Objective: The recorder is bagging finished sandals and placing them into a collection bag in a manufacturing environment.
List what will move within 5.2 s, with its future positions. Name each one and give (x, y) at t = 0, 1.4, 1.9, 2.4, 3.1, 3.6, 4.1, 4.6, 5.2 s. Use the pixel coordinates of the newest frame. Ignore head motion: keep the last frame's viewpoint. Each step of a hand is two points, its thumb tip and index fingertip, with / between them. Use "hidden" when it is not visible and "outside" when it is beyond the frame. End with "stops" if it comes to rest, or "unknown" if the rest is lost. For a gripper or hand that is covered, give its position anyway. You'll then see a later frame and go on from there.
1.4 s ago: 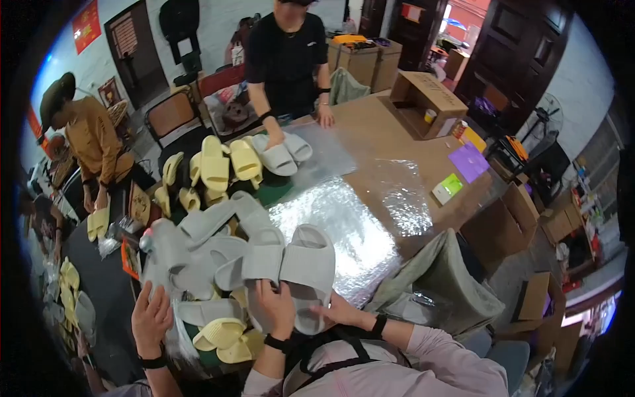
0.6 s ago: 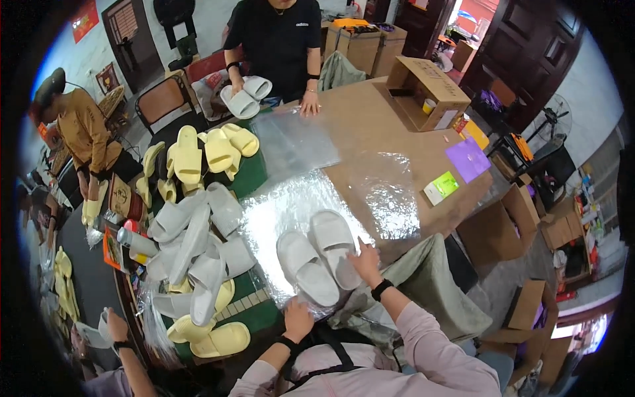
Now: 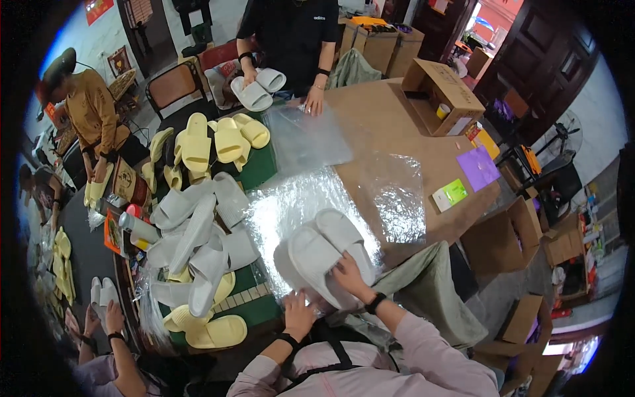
pair of grey slide sandals: (329, 256) (360, 321) (360, 317) (349, 319) (341, 313) (342, 295) (353, 280) stops
clear plastic bag: (308, 233) (320, 234) (321, 237) (318, 232) (325, 235) (323, 229) (322, 229) (316, 234) (324, 232)
left hand: (315, 315)/(314, 302) (298, 282)/(296, 282) (309, 292)/(306, 288) (306, 291)/(305, 288) (319, 302)/(315, 283) (302, 276)/(300, 273) (311, 286)/(308, 277) (311, 286)/(309, 280) (313, 288)/(312, 274)
right hand: (335, 270)/(333, 262) (374, 328)/(364, 326) (371, 322)/(362, 320) (362, 324)/(353, 321) (355, 317)/(343, 309) (357, 305)/(346, 302) (352, 291)/(348, 288) (354, 291)/(354, 283) (346, 301)/(351, 295)

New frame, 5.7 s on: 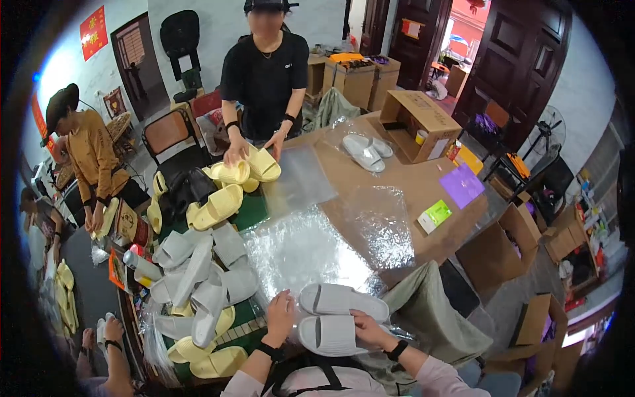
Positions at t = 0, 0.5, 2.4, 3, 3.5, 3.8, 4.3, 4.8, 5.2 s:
pair of grey slide sandals: (339, 318) (344, 314) (336, 305) (318, 295) (311, 284) (299, 297) (315, 307) (414, 323) (437, 332)
clear plastic bag: (310, 263) (306, 270) (309, 272) (307, 272) (306, 281) (301, 292) (317, 301) (412, 327) (437, 336)
left hand: (291, 301)/(290, 291) (263, 296)/(264, 294) (301, 310)/(301, 296) (298, 315)/(302, 303) (302, 340)/(314, 332) (289, 321)/(291, 313) (321, 344)/(331, 337) (316, 332)/(320, 321) (313, 333)/(317, 317)
right hand: (349, 326)/(344, 323) (349, 321)/(344, 317) (339, 317)/(336, 314) (325, 307)/(326, 304) (312, 293)/(318, 281) (307, 318)/(302, 304) (337, 340)/(341, 320) (439, 342)/(451, 331) (451, 344)/(460, 337)

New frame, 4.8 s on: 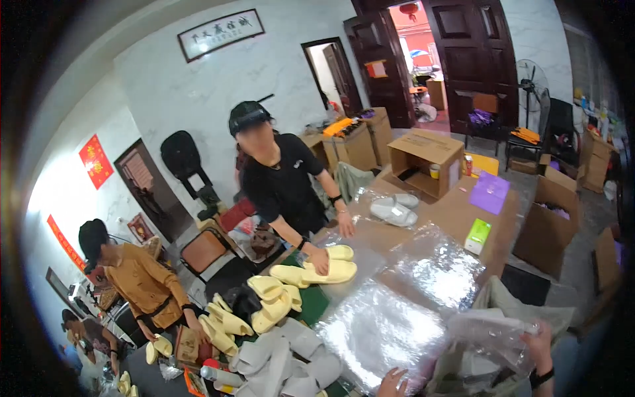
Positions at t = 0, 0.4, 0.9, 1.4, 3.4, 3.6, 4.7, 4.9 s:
pair of grey slide sandals: (491, 335) (516, 331) (493, 343) (470, 358) hidden hidden hidden hidden
clear plastic bag: (491, 339) (517, 334) (489, 351) (468, 360) hidden hidden hidden hidden
clear plastic bag: (439, 266) (439, 266) (439, 266) (439, 266) (439, 266) (439, 266) (371, 335) (373, 339)
large green woven sack: (496, 347) (496, 347) (498, 337) (494, 325) (488, 326) stops
left hand: (406, 383)/(407, 372) (404, 384)/(403, 369) outside/(438, 394) (429, 394)/(431, 391) (365, 376)/(369, 373) (376, 378)/(375, 377) (367, 372)/(361, 375) (367, 376)/(361, 373)
right hand: (521, 339)/(528, 323) (532, 334)/(538, 323) (494, 367)/(497, 353) (457, 330)/(460, 323) (383, 384)/(378, 377) (416, 305)/(421, 298) (408, 373)/(402, 367) (395, 371)/(391, 361)

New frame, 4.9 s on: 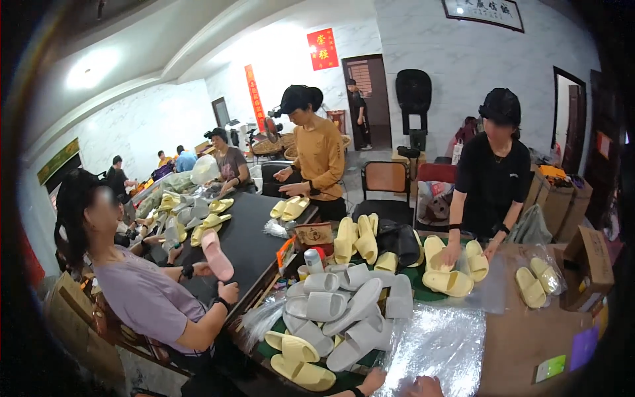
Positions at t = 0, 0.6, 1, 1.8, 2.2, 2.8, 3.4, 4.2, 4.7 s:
pair of grey slide sandals: (317, 297) (317, 297) (317, 297) (321, 295) (355, 310) (422, 367) (419, 368) (425, 365) outside
left hand: (383, 373)/(384, 368) (334, 363)/(337, 360) (312, 328)/(302, 317) (316, 297)/(318, 290) (342, 320)/(350, 313) (420, 365)/(423, 365) outside (389, 385)/(389, 374) outside/(402, 386)
right hand: (407, 391)/(414, 382) (394, 376)/(414, 362) (395, 379)/(413, 367) (391, 386)/(405, 375) (395, 381)/(408, 375) (457, 376)/(443, 371) (443, 371)/(452, 360) (418, 371)/(422, 368) outside

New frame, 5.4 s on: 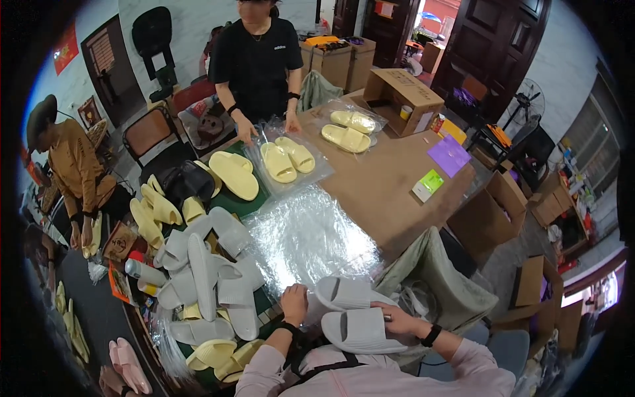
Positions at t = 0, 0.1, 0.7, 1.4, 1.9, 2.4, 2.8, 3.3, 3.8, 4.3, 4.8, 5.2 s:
pair of grey slide sandals: (359, 316) (359, 318) (365, 304) (357, 270) (334, 258) (301, 263) (300, 262) (301, 269) (319, 269) (449, 273) (427, 298) (420, 299)
clear plastic bag: (310, 246) (313, 246) (317, 246) (316, 249) (320, 255) (306, 265) (305, 267) (310, 275) (321, 273) (461, 275) (429, 303) (422, 303)
left hand: (306, 291)/(306, 290) (307, 287)/(306, 286) (307, 285)/(306, 279) (325, 302)/(330, 290) (331, 314)/(337, 303) (305, 296)/(306, 290) (314, 297)/(314, 291) (289, 282)/(293, 278) (339, 303)/(343, 295) (343, 303)/(346, 284) (329, 306)/(329, 286) (318, 306)/(314, 290)
right hand: (377, 323)/(367, 314) (375, 324)/(364, 316) (369, 314)/(361, 307) (347, 291)/(352, 285) (324, 271)/(328, 268) (314, 295)/(306, 274) (324, 300)/(320, 288) (338, 289)/(358, 264) (332, 287)/(337, 265) (474, 298)/(478, 291) (433, 321)/(435, 317) (425, 322)/(426, 319)

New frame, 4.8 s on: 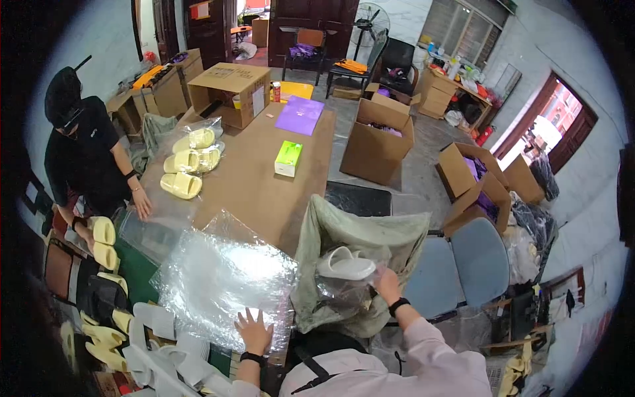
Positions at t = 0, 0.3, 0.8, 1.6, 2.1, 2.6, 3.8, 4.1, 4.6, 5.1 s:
pair of grey slide sandals: (347, 266) (348, 265) (365, 269) (354, 276) (354, 276) (354, 276) (354, 276) (354, 276) hidden hidden
clear plastic bag: (352, 270) (352, 267) (370, 272) (359, 279) (359, 279) (359, 279) (359, 279) (359, 279) hidden hidden
large green woven sack: (355, 263) (355, 263) (355, 263) (372, 259) (358, 262) (356, 268) (358, 270) (357, 269) (342, 250) (342, 250)
left hand: (273, 326)/(260, 310) (265, 332)/(251, 321) (269, 334)/(255, 323) (261, 338)/(247, 325) (261, 338)/(250, 322) (260, 339)/(250, 324) (262, 336)/(251, 322) (266, 331)/(251, 315) (268, 330)/(251, 322) (272, 342)/(253, 334)
right hand: (375, 274)/(375, 270) (373, 276)/(373, 271) (377, 287)/(377, 283) (310, 335)/(303, 310) (334, 328)/(334, 322) (329, 341)/(331, 338) (350, 346)/(341, 341) (335, 346)/(334, 341) (262, 313)/(253, 303) (244, 326)/(227, 314)

